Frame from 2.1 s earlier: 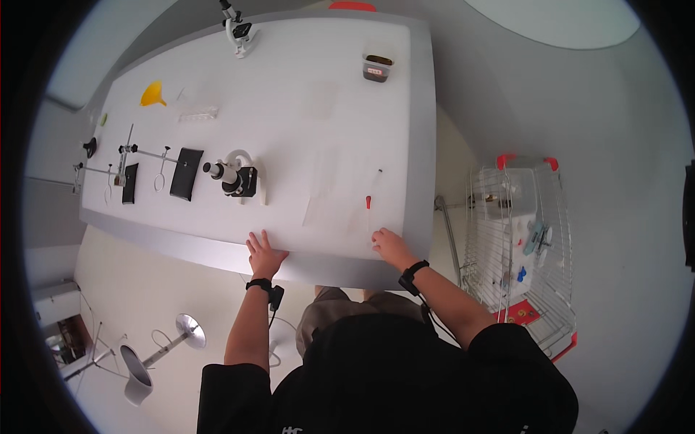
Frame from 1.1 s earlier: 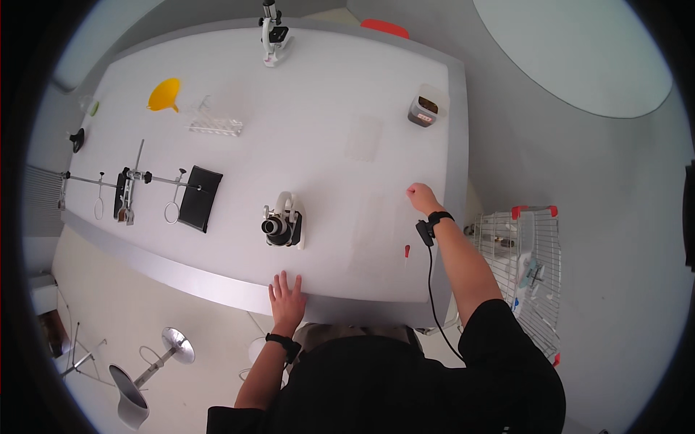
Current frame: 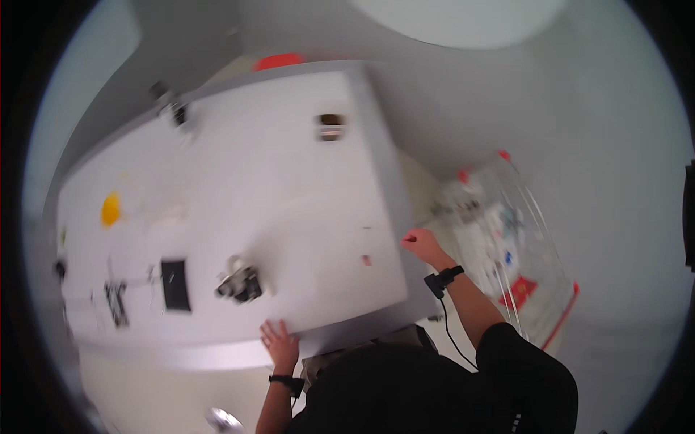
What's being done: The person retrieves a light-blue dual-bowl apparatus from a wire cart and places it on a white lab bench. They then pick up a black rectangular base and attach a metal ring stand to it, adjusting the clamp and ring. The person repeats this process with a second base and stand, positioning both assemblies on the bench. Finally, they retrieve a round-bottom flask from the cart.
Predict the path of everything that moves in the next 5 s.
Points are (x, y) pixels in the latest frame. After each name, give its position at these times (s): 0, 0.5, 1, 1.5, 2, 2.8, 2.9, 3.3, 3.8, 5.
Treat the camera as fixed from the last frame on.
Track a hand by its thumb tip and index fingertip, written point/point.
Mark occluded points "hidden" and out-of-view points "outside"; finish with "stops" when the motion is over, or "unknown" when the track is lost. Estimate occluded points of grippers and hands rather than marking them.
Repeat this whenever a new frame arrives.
light-blue balance scale: (508, 225) (508, 225) (508, 225) (508, 225) (508, 225) (505, 223) (506, 222) (512, 223) (514, 223) (542, 235)
white round balance pan: hidden (522, 237) (522, 237) (522, 237) (522, 237) (508, 240) (507, 239) (509, 235) (511, 229) hidden
left hand: (298, 339)/(280, 321) (358, 306)/(356, 309) (373, 331)/(365, 327) (346, 360)/(338, 359) (354, 362)/(348, 363) unknown
right hand: (403, 240)/(406, 241) (497, 263)/(497, 260) (501, 237)/(495, 238) (497, 226)/(492, 223) (483, 241)/(482, 241) (489, 241)/(485, 240) (489, 240)/(485, 241) (495, 239)/(489, 239) (499, 240)/(494, 238) (521, 250)/(516, 244)

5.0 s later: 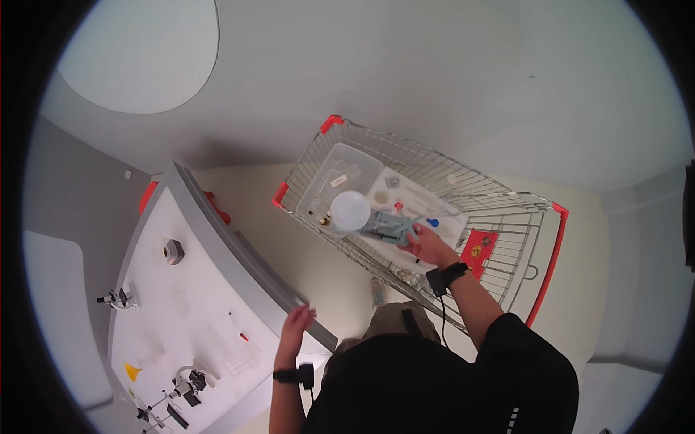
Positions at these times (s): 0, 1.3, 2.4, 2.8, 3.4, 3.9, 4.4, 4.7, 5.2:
light-blue balance scale: (383, 226) (309, 289) (304, 317) (307, 289) (305, 268) (284, 287) (289, 282) (299, 271) (265, 344)
wire shopping cart with red trim: (417, 222) (421, 223) (420, 235) (408, 234) stops
left hand: (302, 312)/(307, 307) (261, 309)/(276, 292) (261, 318)/(273, 302) (256, 309)/(269, 290) (259, 301)/(266, 279) (235, 305)/(241, 290) (244, 302)/(252, 287) (256, 309)/(264, 293) (283, 335)/(277, 316)
right hand: (408, 232)/(400, 226) (387, 293)/(385, 276) (395, 293)/(396, 281) (388, 196)/(392, 190) (397, 198)/(398, 192) (385, 193)/(390, 192) (388, 188)/(389, 189) (392, 194)/(396, 196) (382, 201)/(377, 195)

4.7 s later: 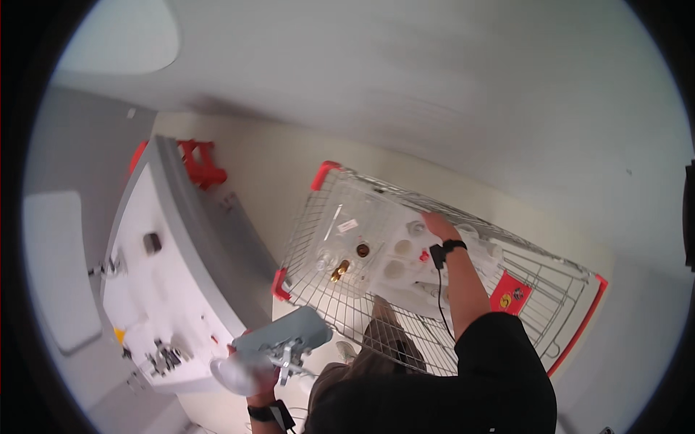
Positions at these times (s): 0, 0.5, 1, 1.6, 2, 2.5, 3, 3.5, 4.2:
light-blue balance scale: (280, 344) (279, 357) (270, 420) outside outside (199, 427) (179, 411) (169, 394) (166, 384)
white round balance pan: hidden (400, 234) outside outside outside (188, 421) (172, 406) (165, 389) (166, 384)
left hand: (232, 353)/(245, 333) (262, 376)/(259, 352) outside/(263, 424) outside outside outside/(198, 429) (185, 416)/(180, 413) (172, 398)/(172, 396) (163, 384)/(162, 379)
right hand: (421, 216)/(425, 218) (409, 233)/(404, 225) outside outside (209, 427)/(206, 424) (189, 415)/(190, 412) (174, 404)/(174, 402) (166, 388)/(166, 385) (171, 383)/(170, 378)

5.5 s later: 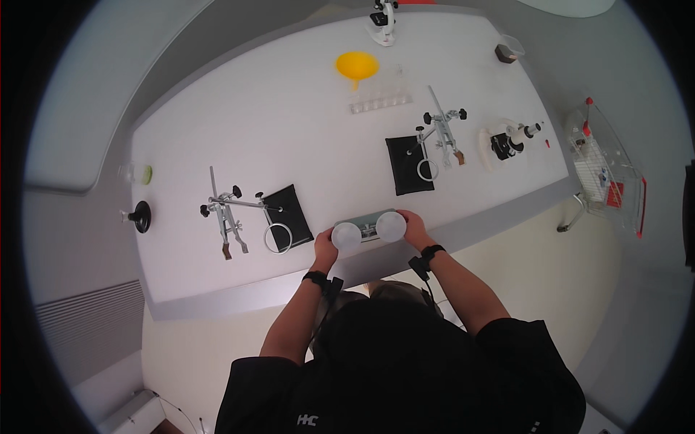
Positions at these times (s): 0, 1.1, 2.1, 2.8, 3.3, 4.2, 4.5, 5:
light-blue balance scale: (368, 228) (369, 225) (332, 178) stops
white round balance pan: (391, 226) (389, 219) (347, 167) stops
metal ring stand with black base: (287, 217) (290, 216) (273, 221) stops
metal ring stand with black base: (409, 164) (409, 164) (409, 164) (426, 161) (445, 170) (478, 211) (476, 205) (477, 195)
left hand: (339, 236)/(338, 228) (284, 213)/(281, 206) (263, 239)/(259, 231) (422, 165)/(418, 152) (431, 155)/(432, 159) (449, 172)/(458, 180) (454, 177)/(463, 184) (477, 193)/(482, 183)
right hand: (395, 220)/(395, 212) (383, 237)/(399, 219) (365, 196)/(371, 181) (479, 213)/(477, 209) (458, 208)/(460, 187) (485, 199)/(487, 193) (488, 190)/(491, 183) (487, 174)/(491, 168)

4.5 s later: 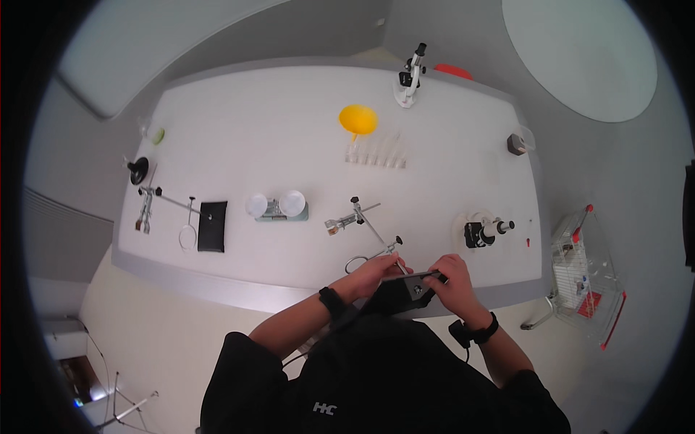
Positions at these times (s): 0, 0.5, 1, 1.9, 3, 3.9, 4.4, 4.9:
metal ring stand with black base: (399, 294) (389, 285) (395, 258) (398, 233) (395, 231) (411, 226) (412, 215) (421, 256)
left hand: (396, 253)/(404, 264) (409, 280)/(421, 270) (369, 238)/(389, 236) (394, 226)/(400, 210) (383, 217)/(397, 208) (443, 240)/(441, 225) (441, 224)/(436, 210) (426, 252)/(426, 229)
right hand: (425, 281)/(432, 274) (429, 263)/(438, 257) (420, 240)/(433, 233) (445, 236)/(441, 232) (443, 234)/(450, 228) (447, 231)/(453, 227) (447, 225)/(454, 223) (448, 245)/(454, 238)

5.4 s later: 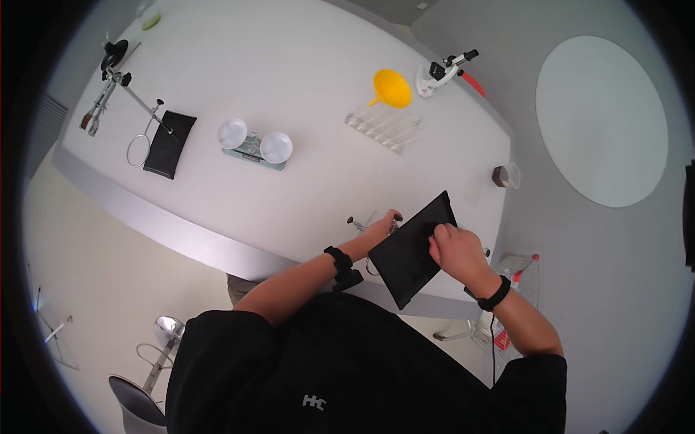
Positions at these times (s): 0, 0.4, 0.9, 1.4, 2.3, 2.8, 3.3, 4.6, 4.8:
metal ring stand with black base: (414, 250) (418, 243) (419, 246) (420, 246) (440, 254) (447, 264) (442, 266) (431, 257) (420, 253)
left hand: (403, 237)/(399, 218) (405, 238)/(402, 216) (405, 238)/(403, 219) (406, 236)/(403, 221) (395, 238)/(401, 226) (375, 237)/(375, 235) (362, 238)/(364, 227) (365, 236)/(365, 223) (363, 231)/(364, 218)
right hand: (434, 241)/(442, 239) (438, 237)/(446, 234) (438, 237)/(447, 235) (436, 236)/(445, 238) (449, 242)/(456, 241) (451, 253)/(459, 248) (447, 251)/(455, 243) (442, 245)/(449, 241) (441, 237)/(458, 216)

